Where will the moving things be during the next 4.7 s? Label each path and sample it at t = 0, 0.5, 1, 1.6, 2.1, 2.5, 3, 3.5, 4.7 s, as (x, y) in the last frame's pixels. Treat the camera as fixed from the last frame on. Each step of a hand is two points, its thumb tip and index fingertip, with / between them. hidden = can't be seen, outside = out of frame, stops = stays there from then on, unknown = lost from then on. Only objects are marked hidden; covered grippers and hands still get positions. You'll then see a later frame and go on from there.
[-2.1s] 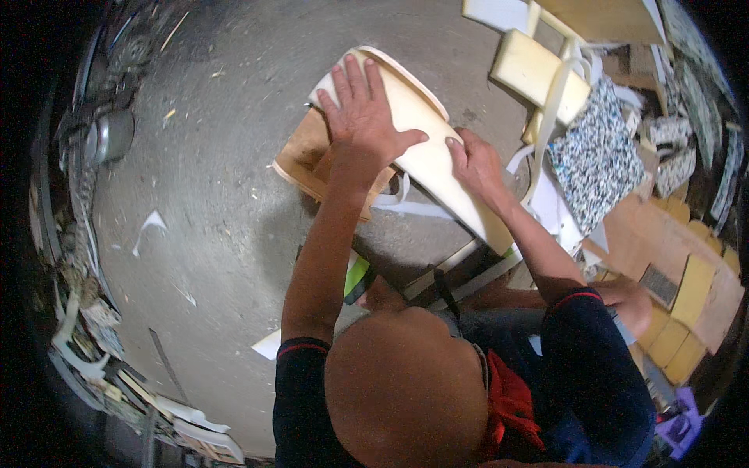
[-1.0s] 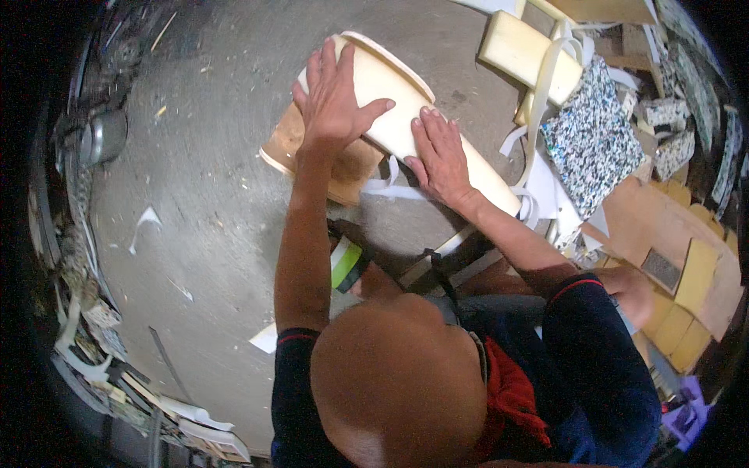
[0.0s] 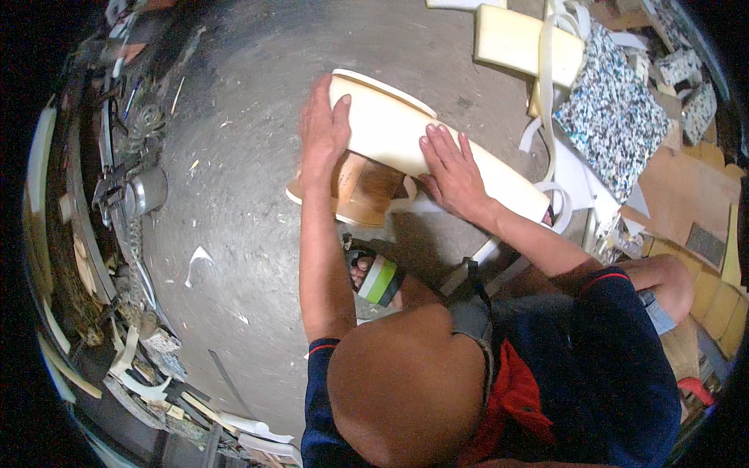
long cream foam strip: (431, 146) (427, 148) (434, 146) (433, 140) (434, 142) (433, 142) (433, 141) (424, 138) (416, 134)
left hand: (344, 97)/(324, 76) (345, 87)/(330, 84) (342, 83)/(334, 90) (338, 83)/(333, 90) (338, 82)/(334, 90) (340, 85)/(334, 90) (341, 83)/(335, 89) (318, 96)/(293, 96) (371, 137)/(346, 119)

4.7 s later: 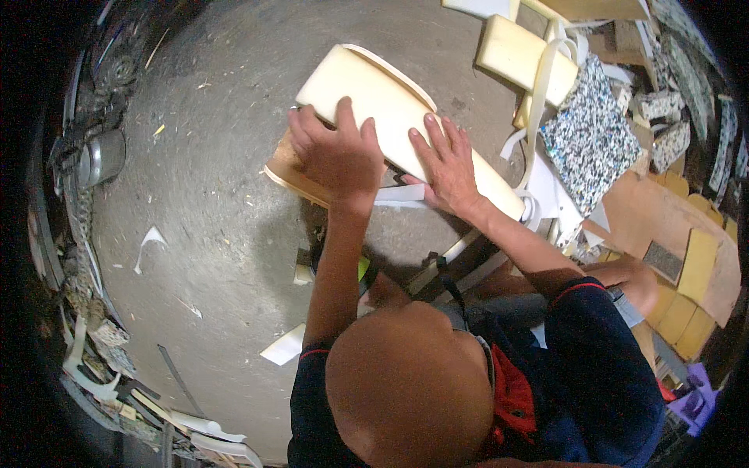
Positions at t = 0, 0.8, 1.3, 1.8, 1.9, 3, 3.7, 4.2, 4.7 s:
long cream foam strip: (410, 126) (411, 134) (420, 138) (420, 141) (417, 140) (427, 153) (423, 151) (422, 148) (452, 141)
wide yellowed foam slab: (527, 61) (527, 61) (527, 61) (527, 61) (527, 61) (545, 30) (505, 34) stops
left hand: (364, 122)/(342, 99) (325, 74)/(326, 58) (331, 70)/(326, 67) (381, 99)/(338, 61) (380, 103)/(336, 66) (381, 105)/(334, 66) (377, 102)/(336, 61) (377, 103)/(339, 62) (418, 148)/(426, 95)

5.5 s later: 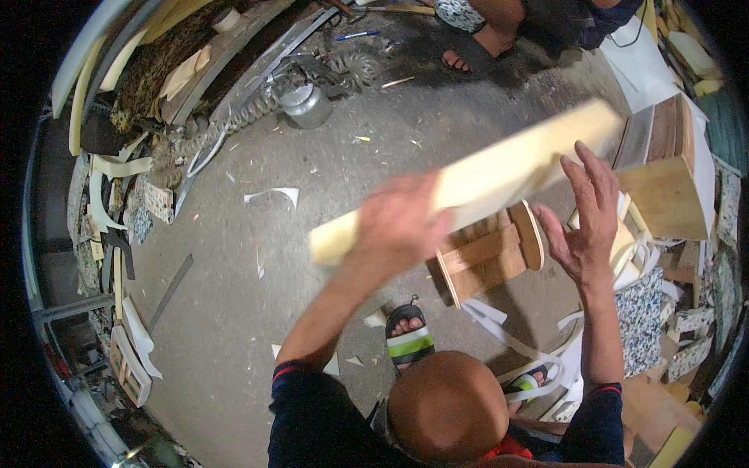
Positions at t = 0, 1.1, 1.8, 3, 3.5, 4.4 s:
long cream foam strip: (468, 187) (343, 187) (343, 194) (285, 239) (274, 252) (273, 258)
long knife with wooden handle: (386, 9) (386, 9) (404, 12) (326, 180) (318, 271) (302, 275)
left hand: (449, 213)/(439, 171) (307, 224)/(297, 224) (314, 236)/(304, 228) (271, 259)/(265, 260) (261, 269)/(258, 274) (259, 271)/(257, 276)
right hand: (544, 206)/(569, 162) (432, 55)/(438, 46) (417, 32)/(424, 25) (395, 206)/(391, 186) (369, 272)/(357, 256) (349, 280)/(341, 266)

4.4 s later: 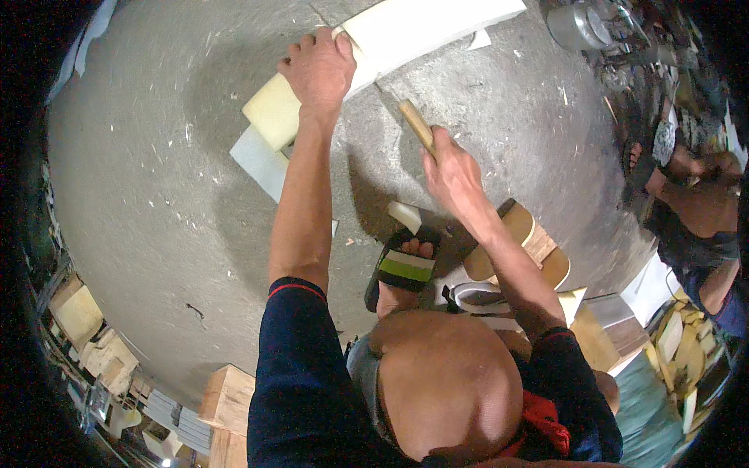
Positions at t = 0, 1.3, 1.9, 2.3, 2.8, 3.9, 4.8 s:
long cream foam strip: (374, 44) (370, 41) (434, 16) (434, 16) (428, 23) (384, 74) (338, 35)
cream foam block: hidden hidden (276, 134) (281, 114) (309, 125) (313, 120) (310, 105)
long knife with wooden handle: (401, 103) (423, 144) (423, 174) stops
left hand: (340, 37)/(323, 38) (335, 37)/(319, 38) (282, 105)/(255, 106) (245, 101)/(235, 114) (280, 111)/(262, 123) (276, 110)/(263, 112) (327, 141)/(322, 66)
right hand: (426, 157)/(435, 138) (444, 191)/(455, 179) (447, 95)/(472, 88) (413, 39)/(407, 50) (452, 20)/outside (390, 74)/(399, 44) (362, 70)/(354, 8)

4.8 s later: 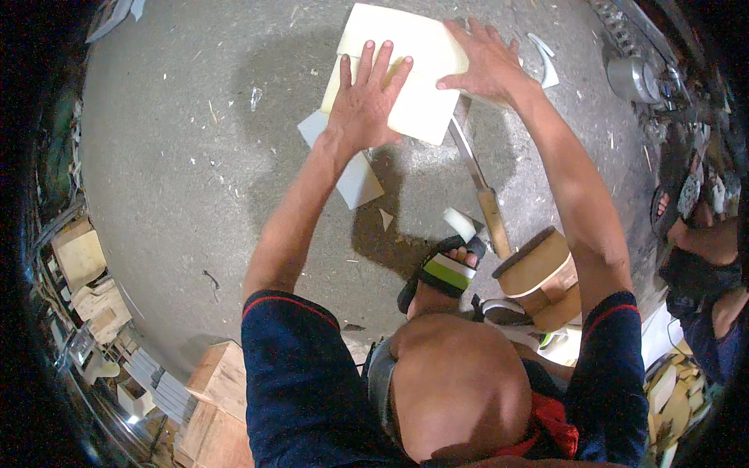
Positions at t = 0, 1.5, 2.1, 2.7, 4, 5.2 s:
long cream foam strip: (427, 41) (401, 25) (422, 23) (422, 23) (415, 27) (386, 30)
cream foam block: (392, 99) (398, 88) (399, 76) (400, 83) stops
long knife with wooden handle: (481, 187) (481, 187) (468, 177) (504, 226) (473, 126) (463, 83)
left hand: (399, 137)/(413, 66) (431, 111)/(423, 47) (419, 93)/(415, 37) (424, 106)/(416, 41) (415, 18)/outside (438, 25)/outside
right hand: (445, 79)/(448, 20) (459, 41)/(435, 2) (478, 208)/(487, 201) (496, 258)/(511, 238) (468, 160)/(481, 147) (462, 122)/(476, 115)

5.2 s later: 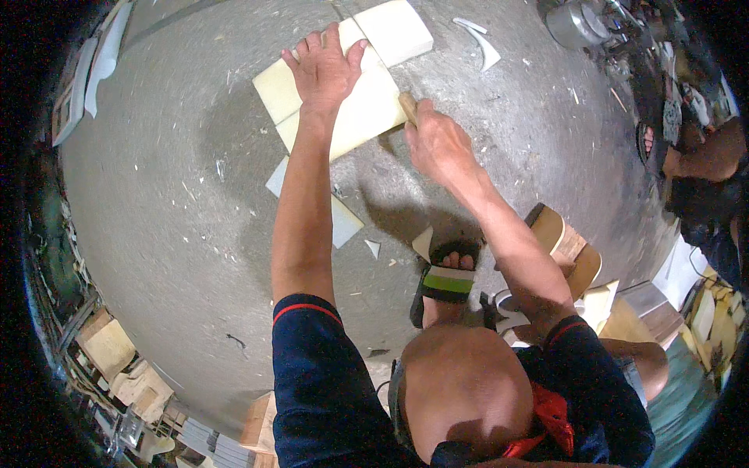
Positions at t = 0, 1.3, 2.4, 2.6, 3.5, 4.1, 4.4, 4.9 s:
long cream foam strip: (314, 68) (324, 73) (230, 212) stops
cream foam block: (349, 113) (349, 113) (361, 156) (365, 160) (372, 52) (343, 61) (350, 65) (346, 87)
long knife with wooden handle: (401, 96) (435, 165) (425, 95) stops
metal spray gun with canister: (578, 23) (578, 23) (578, 23) (580, 30) (527, 258) (534, 267) (533, 248) (548, 174)
left hand: (362, 44)/(332, 24) (355, 43)/(325, 27) (350, 189)/(294, 183) (359, 200)/(312, 187) (353, 119)/(311, 76) (332, 123)/(281, 94) (333, 135)/(283, 104) (330, 160)/(280, 131)
right hand: (414, 134)/(426, 122) (444, 198)/(453, 182) (616, 36)/(617, 42) (612, 42)/(612, 43) (586, 226)/(531, 184) (606, 207)/(528, 180) (590, 177)/(540, 185) (558, 94)/(536, 118)

